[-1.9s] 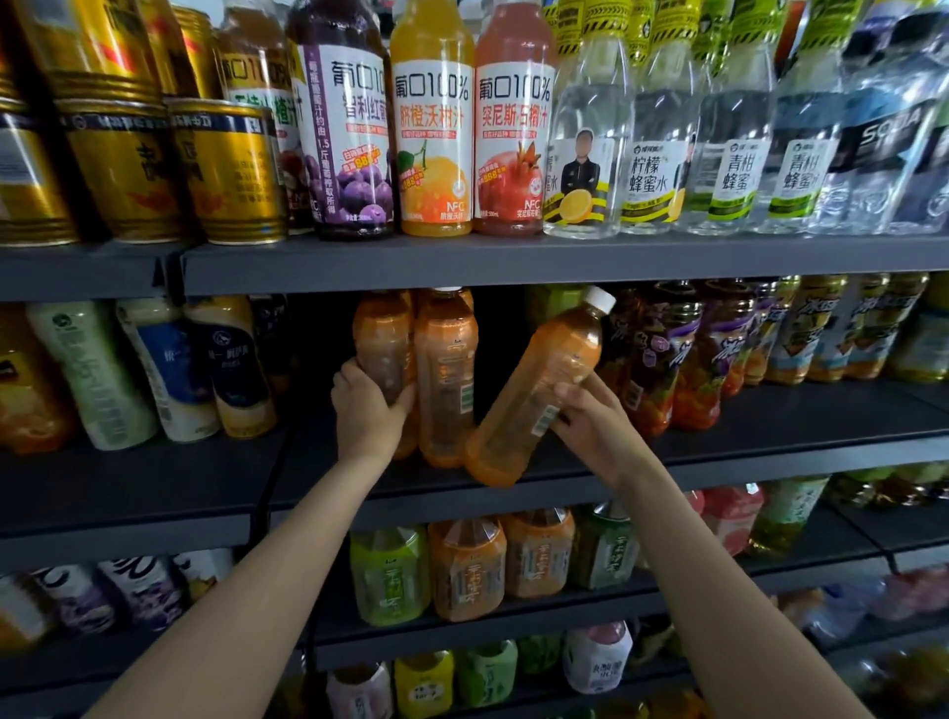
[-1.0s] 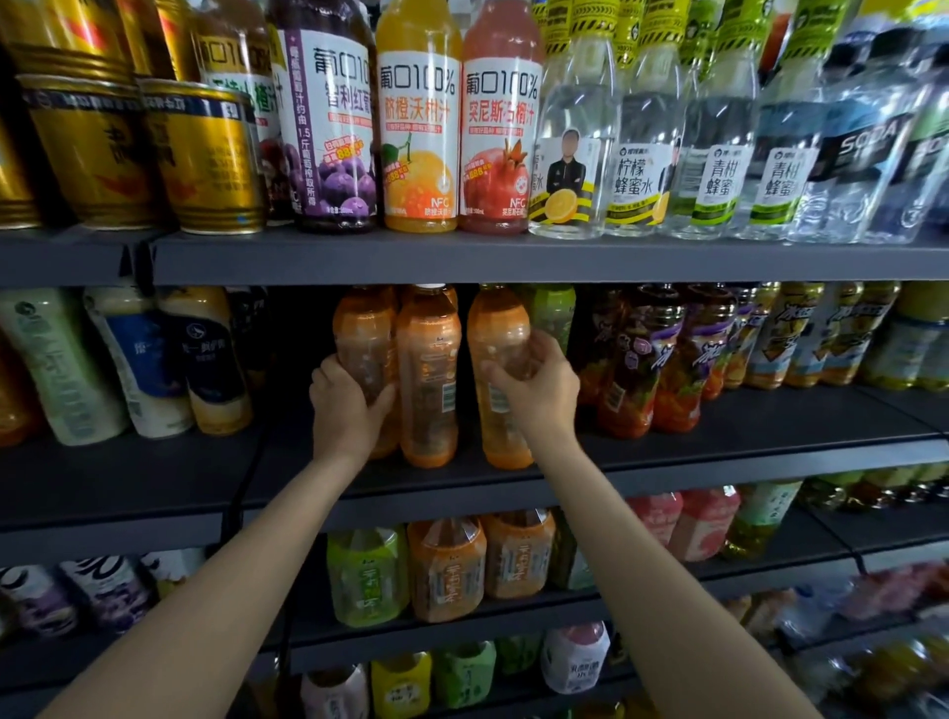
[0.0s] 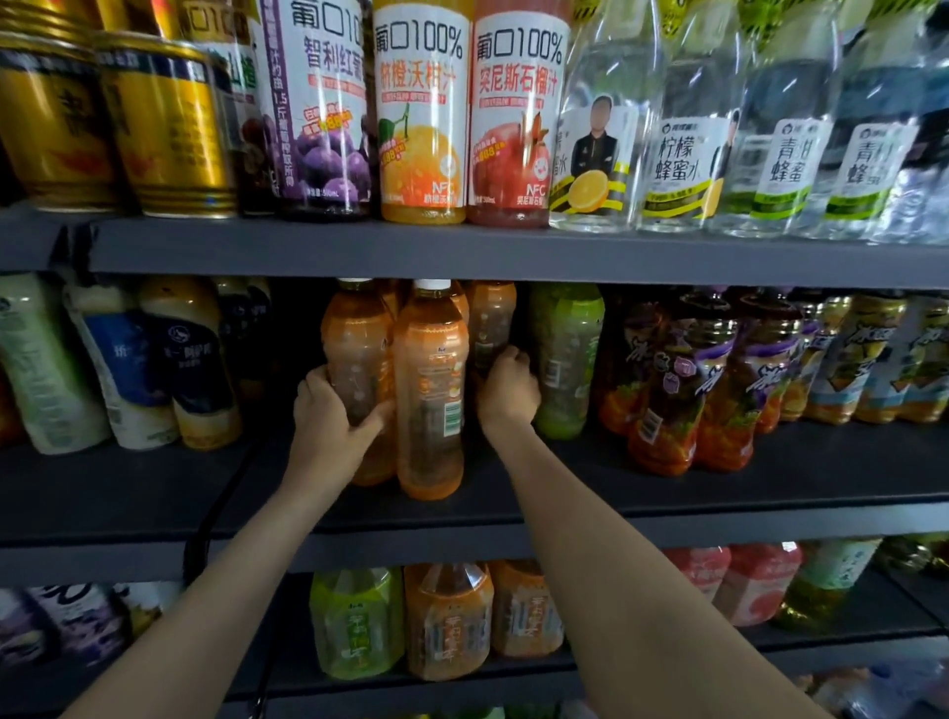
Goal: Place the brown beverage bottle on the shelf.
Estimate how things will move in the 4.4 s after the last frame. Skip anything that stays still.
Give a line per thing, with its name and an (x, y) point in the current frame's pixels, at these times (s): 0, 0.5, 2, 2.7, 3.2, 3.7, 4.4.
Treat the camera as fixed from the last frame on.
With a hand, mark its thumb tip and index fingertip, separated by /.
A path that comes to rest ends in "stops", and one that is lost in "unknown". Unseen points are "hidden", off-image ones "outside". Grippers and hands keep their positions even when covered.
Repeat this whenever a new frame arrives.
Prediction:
orange-brown tea bottle: (430, 390) (430, 390) (493, 440) (488, 357) (473, 343) (460, 344) (460, 344)
orange-brown tea bottle: (359, 381) (360, 385) (346, 368) (335, 389) (318, 390) (311, 388) (317, 343)
orange-brown tea bottle: hidden hidden (430, 362) (430, 362) (430, 362) (433, 367) (414, 409)
left hand: (390, 404)/(337, 365) (399, 398)/(347, 367) (420, 500)/(376, 421) (380, 407)/(325, 370) (353, 436)/(310, 383) (351, 433)/(311, 382) (447, 454)/(376, 388)
right hand: (485, 369)/(507, 355) (458, 340)/(465, 336) (463, 453)/(507, 418) (475, 359)/(518, 344) (453, 364)/(494, 347) (416, 395)/(464, 371) (398, 401)/(441, 365)

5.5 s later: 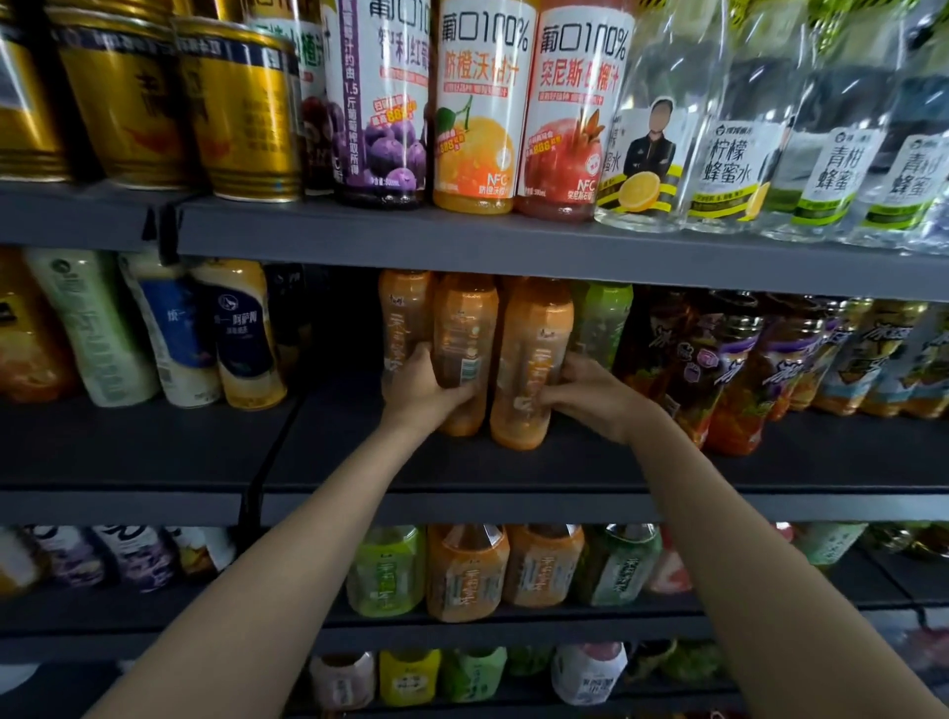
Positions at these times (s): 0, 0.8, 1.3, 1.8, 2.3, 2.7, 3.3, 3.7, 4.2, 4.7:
orange-brown tea bottle: (427, 428) (427, 428) (427, 428) (427, 428) (435, 330) (432, 324) (456, 381) (528, 402) (609, 394) (599, 377)
orange-brown tea bottle: (531, 363) (537, 352) (531, 342) stops
orange-brown tea bottle: (464, 353) (420, 388) (372, 409) (350, 396) (366, 356) (365, 358) (365, 359) (429, 368) (476, 346) (473, 330)
left hand: (486, 377)/(449, 347) (423, 438)/(431, 404) (375, 450)/(339, 408) (377, 437)/(319, 387) (388, 389)/(345, 349) (390, 394)/(348, 356) (389, 391)/(350, 363) (446, 406)/(417, 370) (489, 377)/(451, 349) (466, 385)/(471, 345)
right hand: (530, 404)/(519, 372) (524, 363)/(563, 345) (323, 408)/(399, 378) (353, 392)/(376, 361) (453, 319)/(501, 256) (455, 309)/(498, 252) (450, 353)/(539, 309) (491, 366)/(584, 313) (544, 365)/(630, 313) (532, 354)/(619, 308)

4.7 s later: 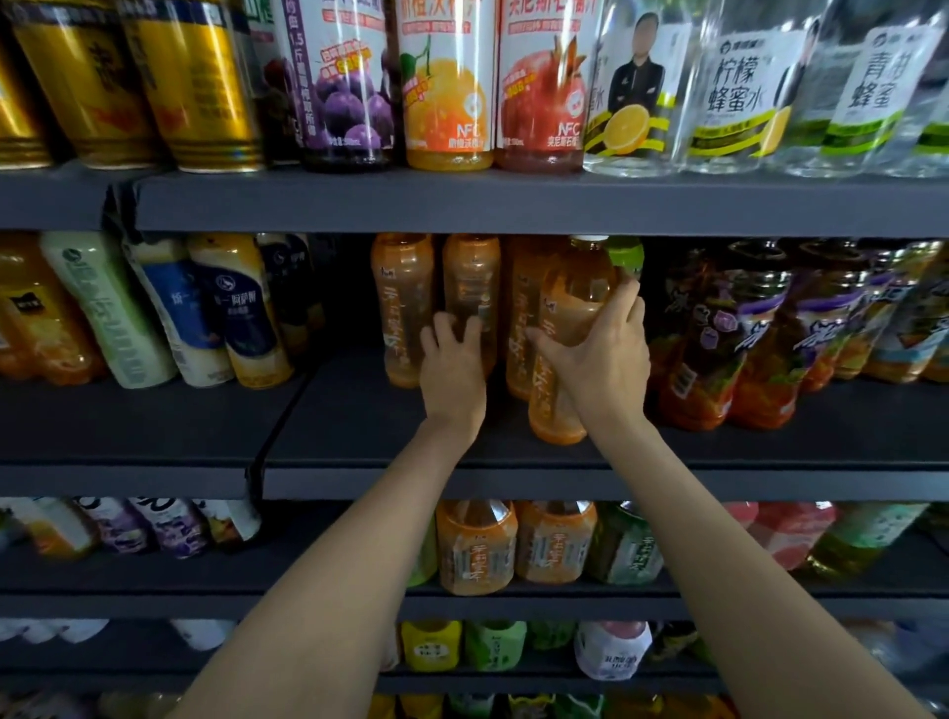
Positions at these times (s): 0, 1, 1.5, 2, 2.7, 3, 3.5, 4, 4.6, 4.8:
orange-brown tea bottle: (571, 341) (595, 349) (601, 350) (596, 349) (339, 444) hidden hidden outside outside outside
orange-brown tea bottle: (529, 314) (541, 314) (539, 314) (470, 308) (462, 295) stops
left hand: (467, 359)/(472, 317) (560, 349)/(521, 318) (564, 340)/(519, 310) (493, 335)/(436, 313) (371, 483)/(386, 455) outside outside outside outside outside
right hand: (529, 323)/(624, 270) (551, 333)/(641, 275) (555, 332)/(646, 276) (550, 334)/(641, 274) (314, 382)/(423, 322) outside unknown

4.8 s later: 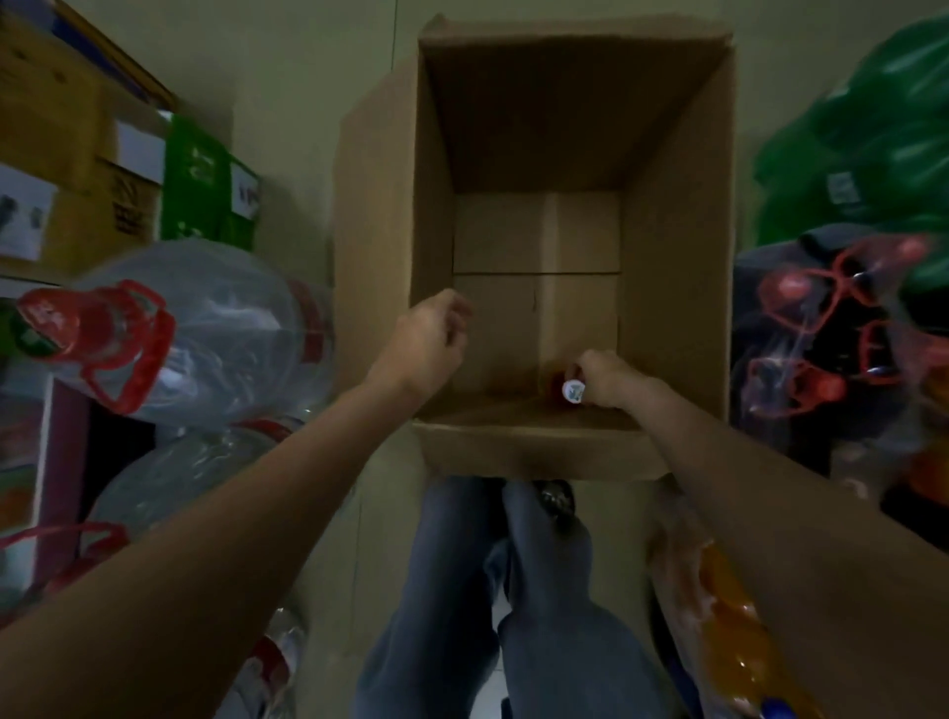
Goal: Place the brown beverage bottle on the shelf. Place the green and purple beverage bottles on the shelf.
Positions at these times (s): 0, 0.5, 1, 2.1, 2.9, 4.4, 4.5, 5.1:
orange-brown tea bottle: (565, 390) (822, 695) hidden hidden hidden hidden hidden hidden
left hand: (461, 329)/(473, 308) (805, 196)/(822, 95) unknown
right hand: (578, 390)/(576, 386) outside unknown

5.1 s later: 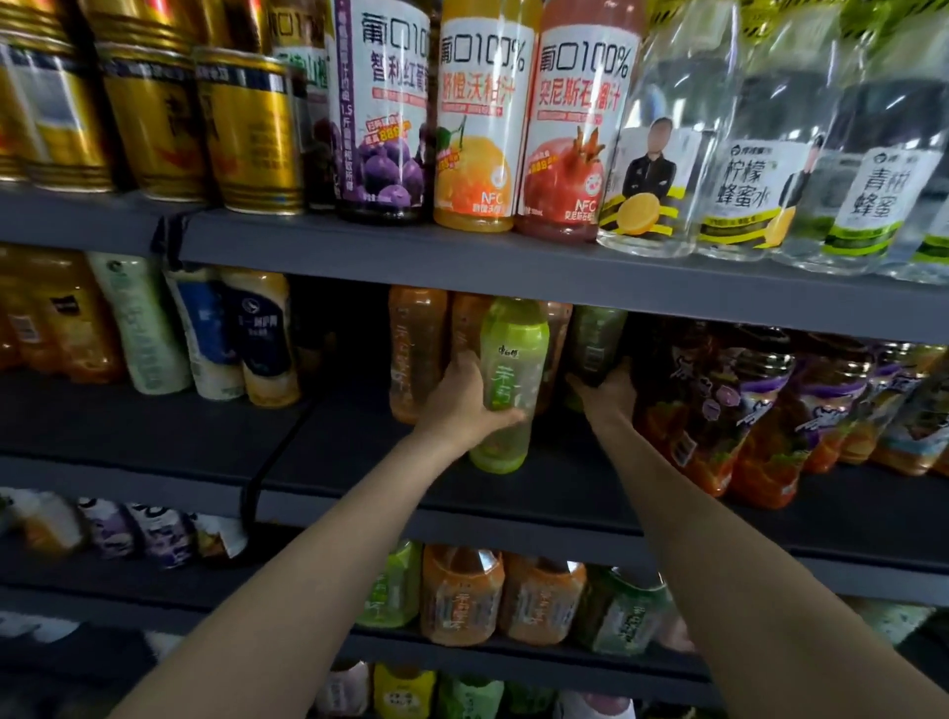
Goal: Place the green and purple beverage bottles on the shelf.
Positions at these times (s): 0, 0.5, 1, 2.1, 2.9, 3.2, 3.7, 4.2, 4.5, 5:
green tea bottle: (595, 350) (596, 365) (613, 417) (611, 484) (490, 497) (399, 442) (438, 397) (449, 396) (453, 383) (386, 441)
green tea bottle: hidden hidden hidden (599, 360) (599, 360) (599, 360) (599, 360) (584, 340) (598, 361) (631, 488)
left hand: (524, 409)/(484, 364) (523, 404)/(483, 354) (507, 432)/(482, 401) (523, 510)/(494, 408) (528, 491)/(491, 392) (456, 444)/(422, 380) (465, 393)/(425, 358) (472, 394)/(426, 365) (473, 396)/(426, 364) (546, 474)/(532, 446)
right hand: (563, 376)/(612, 359) (561, 397)/(608, 383) (576, 468)/(622, 441) (635, 425)/(623, 401) (447, 408)/(536, 351) (428, 429)/(463, 371) (568, 375)/(619, 353) (568, 353)/(597, 350) (557, 392)/(603, 381) (553, 478)/(608, 421)

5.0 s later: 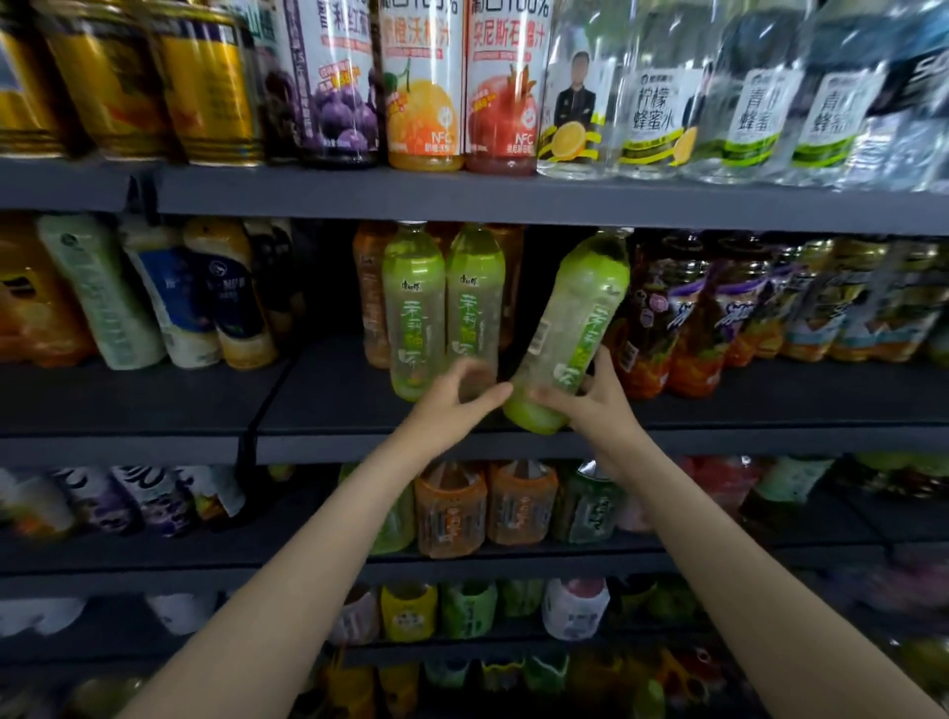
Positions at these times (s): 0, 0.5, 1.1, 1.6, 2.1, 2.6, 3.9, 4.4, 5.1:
green tea bottle: (474, 301) (474, 301) (474, 301) (474, 301) (474, 301) (474, 301) (494, 305) (540, 287) (547, 287)
green tea bottle: (414, 311) (414, 311) (414, 311) (414, 311) (405, 311) (410, 302) (415, 298) (410, 296) (498, 298)
green tea bottle: (571, 332) (542, 370) (525, 334) (556, 350) (574, 325) (553, 310) (545, 284) hidden hidden
left hand: (514, 382)/(501, 365) (488, 406)/(467, 353) (479, 370)/(452, 294) (499, 441)/(489, 341) (419, 341)/(391, 303) (440, 338)/(404, 312) (438, 340)/(402, 314) (438, 341)/(400, 313) (512, 363)/(479, 311)
right hand: (520, 385)/(563, 335) (570, 327)/(567, 326) (568, 290)/(553, 300) (549, 341)/(576, 291) (550, 335)/(600, 276) (540, 347)/(571, 325) (472, 361)/(503, 344) (527, 331)/(561, 317) (582, 367)/(597, 341)

